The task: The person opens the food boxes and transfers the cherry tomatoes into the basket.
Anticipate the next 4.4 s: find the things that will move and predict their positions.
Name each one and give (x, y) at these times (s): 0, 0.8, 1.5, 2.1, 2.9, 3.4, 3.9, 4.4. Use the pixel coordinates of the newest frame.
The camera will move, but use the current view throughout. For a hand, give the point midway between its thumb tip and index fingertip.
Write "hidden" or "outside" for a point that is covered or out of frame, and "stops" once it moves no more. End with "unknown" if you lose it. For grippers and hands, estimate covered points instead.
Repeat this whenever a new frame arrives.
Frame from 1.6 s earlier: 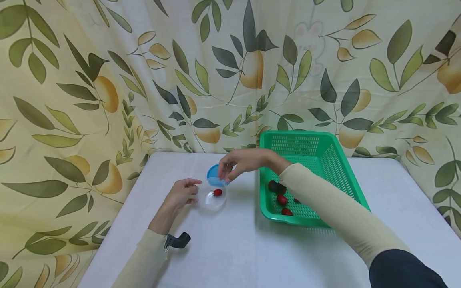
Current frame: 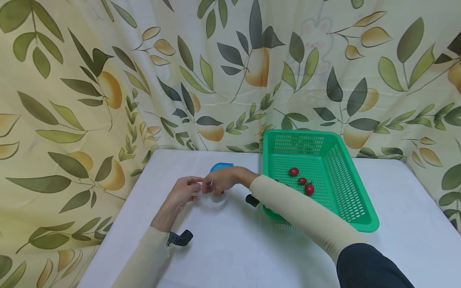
red cherry tomato: hidden (216, 200) (215, 199) (215, 194) (228, 182) (251, 177) (274, 175) (291, 175)
right hand: (218, 194) (222, 203) (223, 203) (222, 194) (236, 182) (259, 177) (282, 175) (300, 176)

